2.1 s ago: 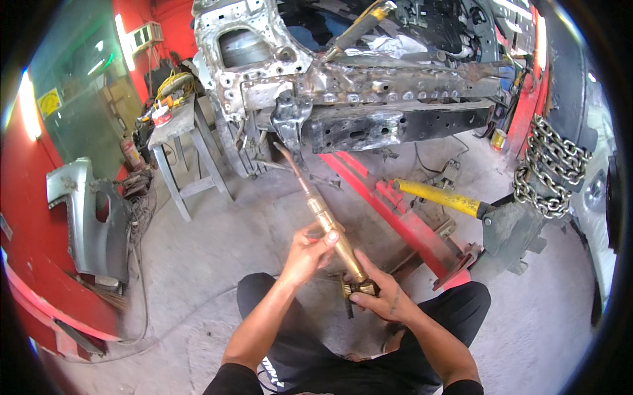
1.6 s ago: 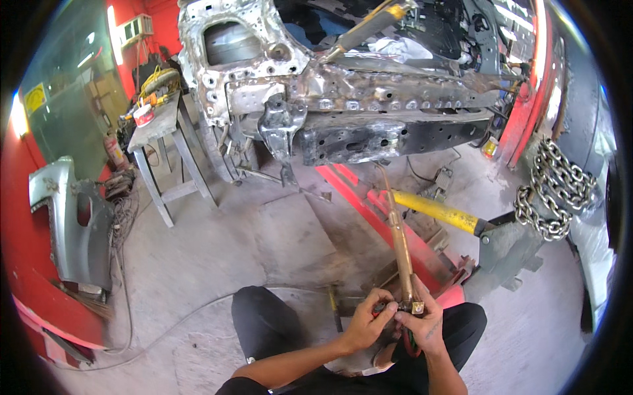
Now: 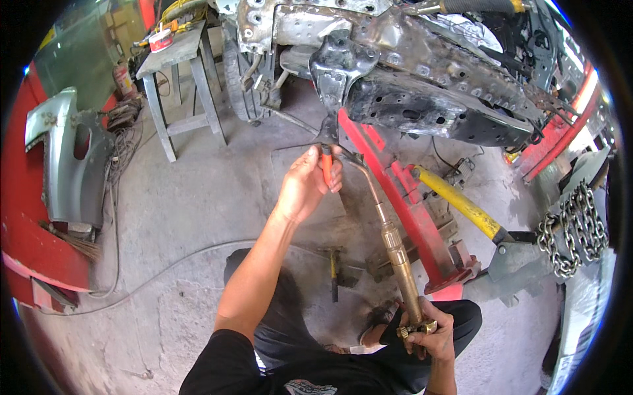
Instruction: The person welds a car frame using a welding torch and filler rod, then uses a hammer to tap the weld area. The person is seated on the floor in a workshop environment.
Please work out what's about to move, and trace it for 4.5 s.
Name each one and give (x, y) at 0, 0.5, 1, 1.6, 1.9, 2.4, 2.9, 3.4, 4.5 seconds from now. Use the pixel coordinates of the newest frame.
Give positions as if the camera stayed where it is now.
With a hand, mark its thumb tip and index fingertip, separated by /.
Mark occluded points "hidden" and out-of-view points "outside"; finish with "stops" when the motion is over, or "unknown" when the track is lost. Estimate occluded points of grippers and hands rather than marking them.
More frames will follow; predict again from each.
brass welding torch: (396, 252) (384, 253) (390, 249) (392, 246) (393, 246) (400, 254) (421, 247) (417, 234) (420, 238)
red lighter: (326, 166) (323, 170) (335, 173) (349, 188) (372, 225) (376, 234) (385, 227) hidden hidden
left hand: (311, 145)/(337, 151) (306, 150)/(332, 178) (324, 157)/(344, 179) (345, 179)/(361, 191) (384, 245)/(394, 233) (391, 255)/(395, 247) (404, 228)/(401, 225) (499, 43)/(485, 32) (460, 98)/(448, 113)
right hand: (405, 340)/(416, 296) (399, 341)/(408, 296) (402, 337)/(410, 295) (403, 333)/(410, 292) (403, 335)/(410, 294) (422, 338)/(414, 325) (423, 300)/(417, 287) (418, 272)/(416, 252) (420, 276)/(420, 254)

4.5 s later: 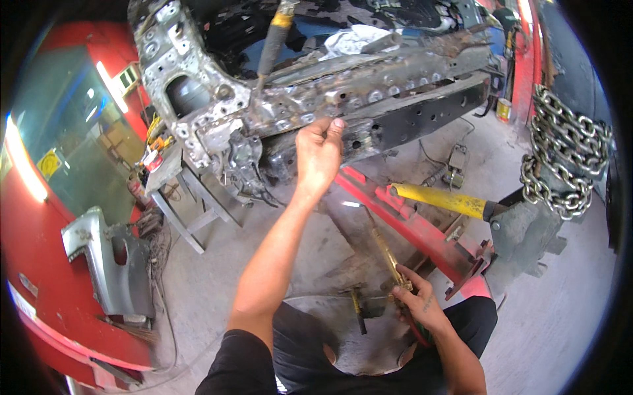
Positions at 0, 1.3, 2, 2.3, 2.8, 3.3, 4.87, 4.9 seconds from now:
brass welding torch: (387, 256) (414, 234) (416, 213) (425, 203) (394, 180) (332, 149) (337, 135) (337, 135)
thin copper filler rod: hidden (310, 168) (321, 144) (314, 152) (276, 156) (254, 151) (294, 137) (295, 137)
left hand: (341, 123)/(341, 141) (300, 194)/(306, 190) (315, 201)/(325, 199) (312, 207)/(323, 206) (284, 210)/(292, 206) (272, 195)/(280, 191) (312, 191)/(316, 184) (313, 191)/(316, 184)
right hand: (395, 291)/(399, 269) (404, 321)/(433, 274) (408, 317)/(437, 258) (406, 324)/(436, 267) (403, 318)/(415, 279) (382, 247)/(365, 215) (385, 225)/(362, 196) (385, 226)/(363, 197)

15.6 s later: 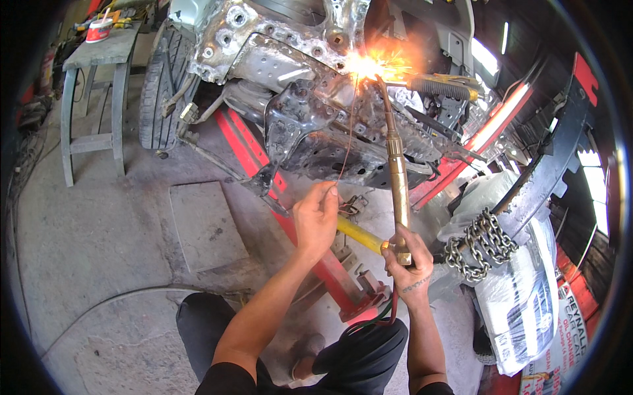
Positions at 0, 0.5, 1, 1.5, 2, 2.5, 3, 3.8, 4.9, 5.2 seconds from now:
brass welding torch: (397, 164) (396, 164) (396, 164) (396, 165) (394, 165) (394, 165) (394, 165) (391, 165) (372, 197) (343, 196)
thin copper filler rod: (350, 129) (351, 130) (352, 129) (351, 129) (350, 129) (351, 129) (350, 129) (348, 130) (365, 202) (367, 175)
left hand: (334, 190)/(336, 186) (334, 190)/(335, 186) (335, 189)/(337, 185) (334, 188)/(336, 185) (333, 189)/(335, 185) (333, 188)/(335, 184) (333, 189)/(335, 185) (329, 189)/(330, 185) (338, 254)/(344, 251) (351, 231)/(353, 221)
right hand: (385, 253)/(395, 228) (384, 253)/(395, 227) (384, 252)/(394, 227) (385, 252)/(394, 228) (384, 253)/(393, 228) (383, 252)/(393, 227) (384, 251)/(393, 225) (383, 249)/(391, 224) (361, 271)/(375, 255) (347, 272)/(353, 252)

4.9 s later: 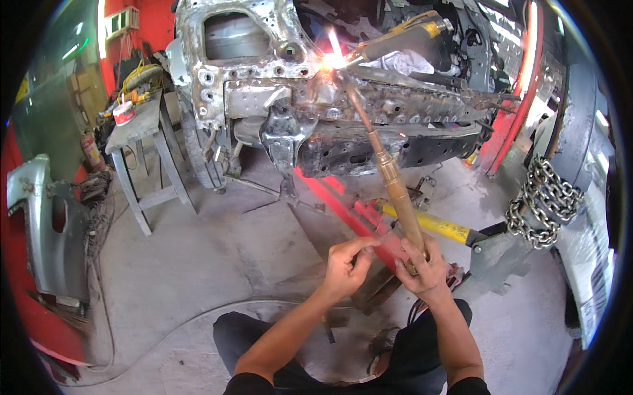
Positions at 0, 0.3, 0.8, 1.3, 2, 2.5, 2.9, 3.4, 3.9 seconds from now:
brass welding torch: (392, 180) (365, 187) (372, 157) (372, 148) stops
thin copper filler rod: (386, 188) (375, 160) (292, 148) (291, 124) (305, 120) (311, 120) stops
left hand: (368, 245)/(376, 241) (372, 220)/(375, 209) (284, 201)/(286, 202) (294, 183)/(295, 183) (309, 182)/(307, 179) (311, 182)/(310, 179) stops
right hand: (400, 259)/(404, 240) (388, 261)/(384, 241) (396, 233)/(396, 208) (393, 224)/(392, 200) stops

